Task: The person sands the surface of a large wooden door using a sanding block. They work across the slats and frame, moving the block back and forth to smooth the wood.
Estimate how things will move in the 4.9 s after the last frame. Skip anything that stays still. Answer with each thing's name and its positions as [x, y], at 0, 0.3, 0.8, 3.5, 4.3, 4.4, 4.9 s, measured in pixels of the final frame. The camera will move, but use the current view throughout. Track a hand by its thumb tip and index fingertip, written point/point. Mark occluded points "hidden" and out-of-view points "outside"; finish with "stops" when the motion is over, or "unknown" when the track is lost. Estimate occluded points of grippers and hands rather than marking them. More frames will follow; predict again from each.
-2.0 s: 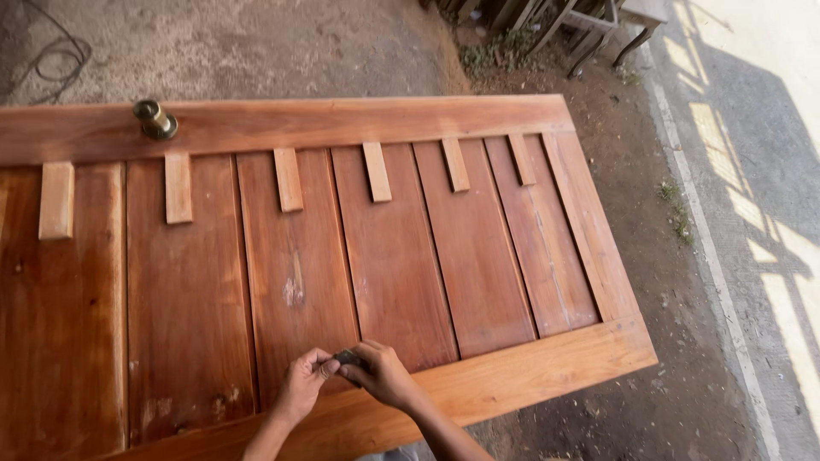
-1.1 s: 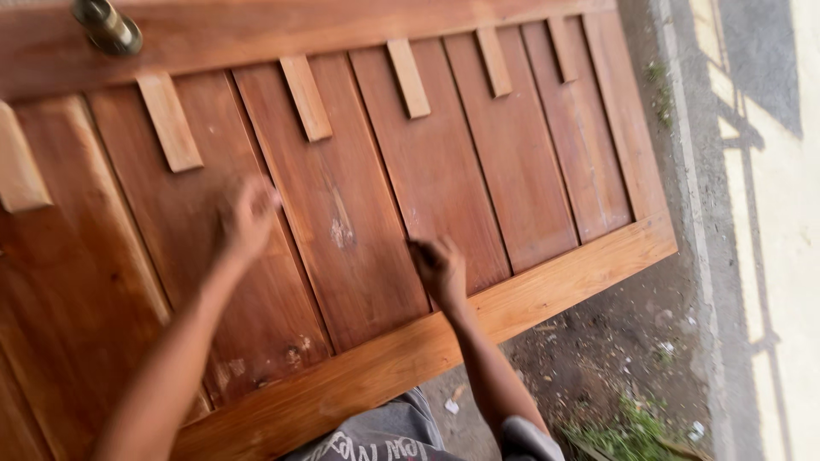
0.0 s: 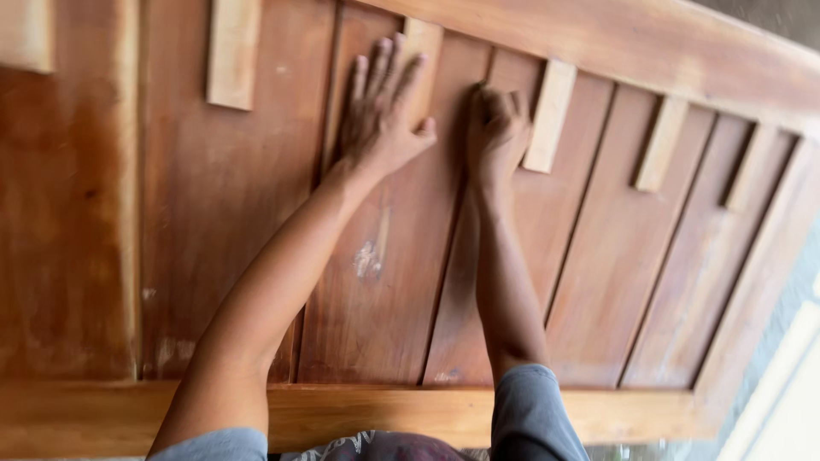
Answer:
small folded piece of sandpaper: [479, 95] [484, 55] [472, 107] [437, 329] [436, 34] [426, 101] [356, 248]
left hand: [425, 123]/[417, 54] [417, 127]/[411, 52] [416, 121]/[410, 49] [346, 143]/[335, 99] [342, 143]/[333, 88] [343, 142]/[334, 87] [322, 115]/[331, 84]
right hand: [479, 109]/[481, 107] [486, 81]/[485, 74] [481, 93]/[486, 74] [442, 316]/[445, 310] [432, 38]/[436, 40] [427, 86]/[428, 82] [352, 240]/[357, 242]

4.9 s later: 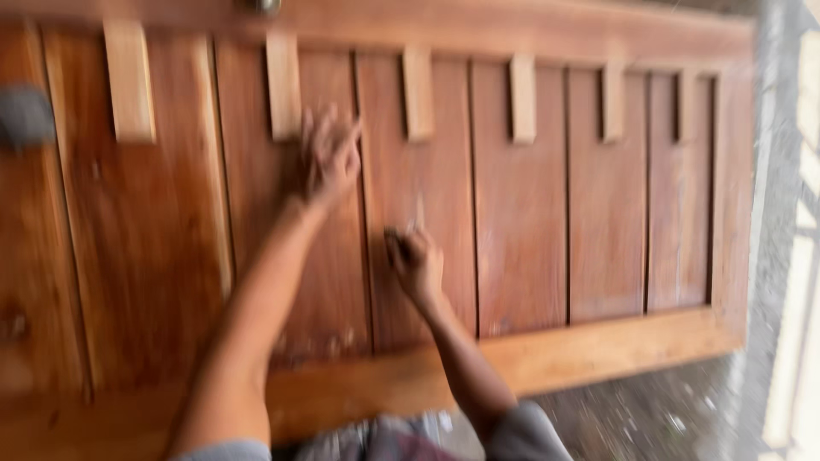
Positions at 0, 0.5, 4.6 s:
small folded piece of sandpaper: [396, 239] [371, 147] [376, 205]
left hand: [349, 140]/[356, 112] [288, 138]/[253, 101] unknown
right hand: [392, 233]/[396, 234] [373, 154]/[374, 151] [378, 207]/[376, 197]

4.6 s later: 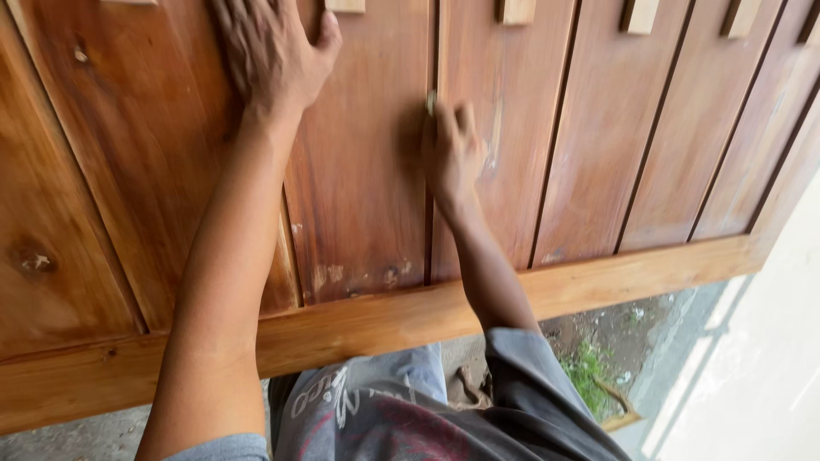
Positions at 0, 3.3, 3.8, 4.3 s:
small folded piece of sandpaper: [432, 105] hidden [425, 229] hidden

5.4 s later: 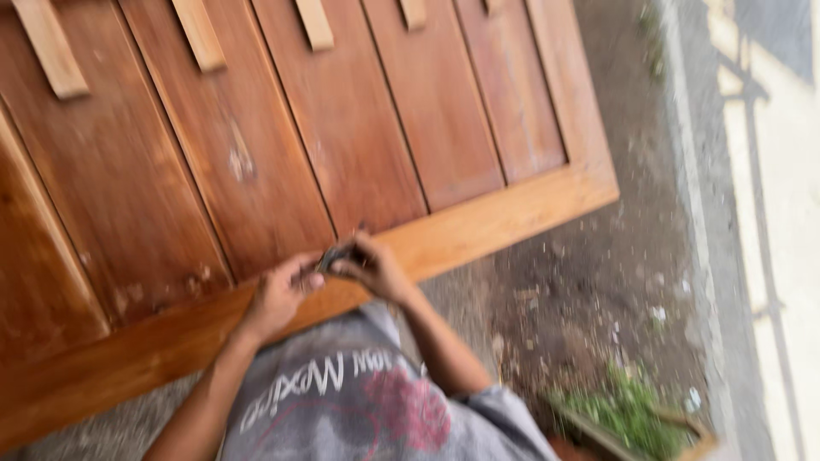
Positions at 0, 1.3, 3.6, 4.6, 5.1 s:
small folded piece of sandpaper: [332, 259] [241, 323] [378, 229] [408, 216] [363, 231]
left hand: [318, 276]/[322, 258] [237, 311]/[237, 309] [202, 111]/[188, 69] stops
right hand: [336, 265]/[335, 255] [235, 339]/[234, 328] [363, 213]/[406, 225] [375, 208]/[418, 218] [322, 201]/[367, 198]

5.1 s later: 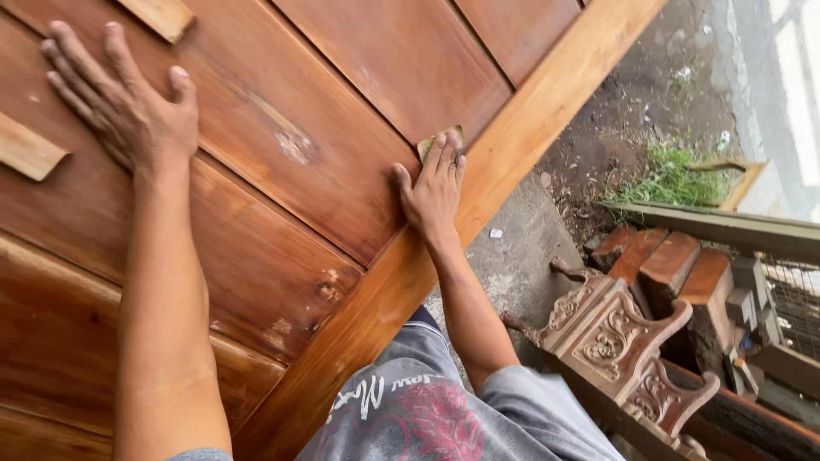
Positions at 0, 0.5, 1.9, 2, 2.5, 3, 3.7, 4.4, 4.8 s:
small folded piece of sandpaper: [438, 143] [415, 72] [521, 55] [493, 84] outside outside [443, 59] outside [289, 8]
left hand: [164, 93]/[111, 37] [164, 92]/[109, 41] [159, 99]/[110, 44] [153, 95]/[101, 40] [155, 87]/[101, 33] [161, 79]/[105, 40] [173, 32]/[80, 38] [175, 30]/[80, 27] [180, 28]/outside
right hand: [375, 133]/[423, 102] [358, 74]/[410, 42] [495, 62]/[516, 42] [491, 63]/[516, 43] outside outside [423, 65]/[410, 26] [333, 38]/outside [313, 56]/[287, 19]

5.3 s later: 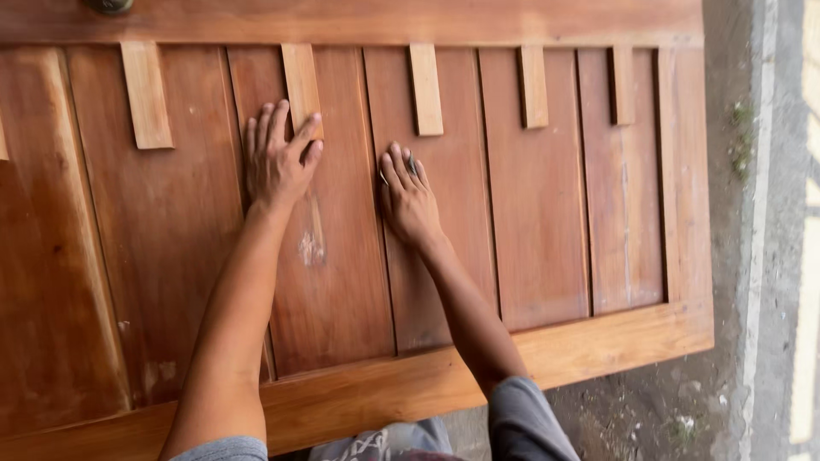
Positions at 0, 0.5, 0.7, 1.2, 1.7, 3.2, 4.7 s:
small folded piece of sandpaper: [401, 166] [381, 84] [385, 222] [499, 228] [582, 365] [376, 306] [365, 299]
left hand: [323, 143]/[318, 113] [322, 144]/[318, 115] [322, 146]/[317, 118] [301, 154]/[300, 126] [357, 234]/[349, 206] [245, 410]/[209, 393] outside
right hand: [395, 199]/[397, 168] [368, 105]/[370, 62] [384, 226]/[376, 191] [480, 234]/[491, 205] [568, 360]/[578, 375] [377, 327]/[360, 307] [358, 309]/[350, 288]

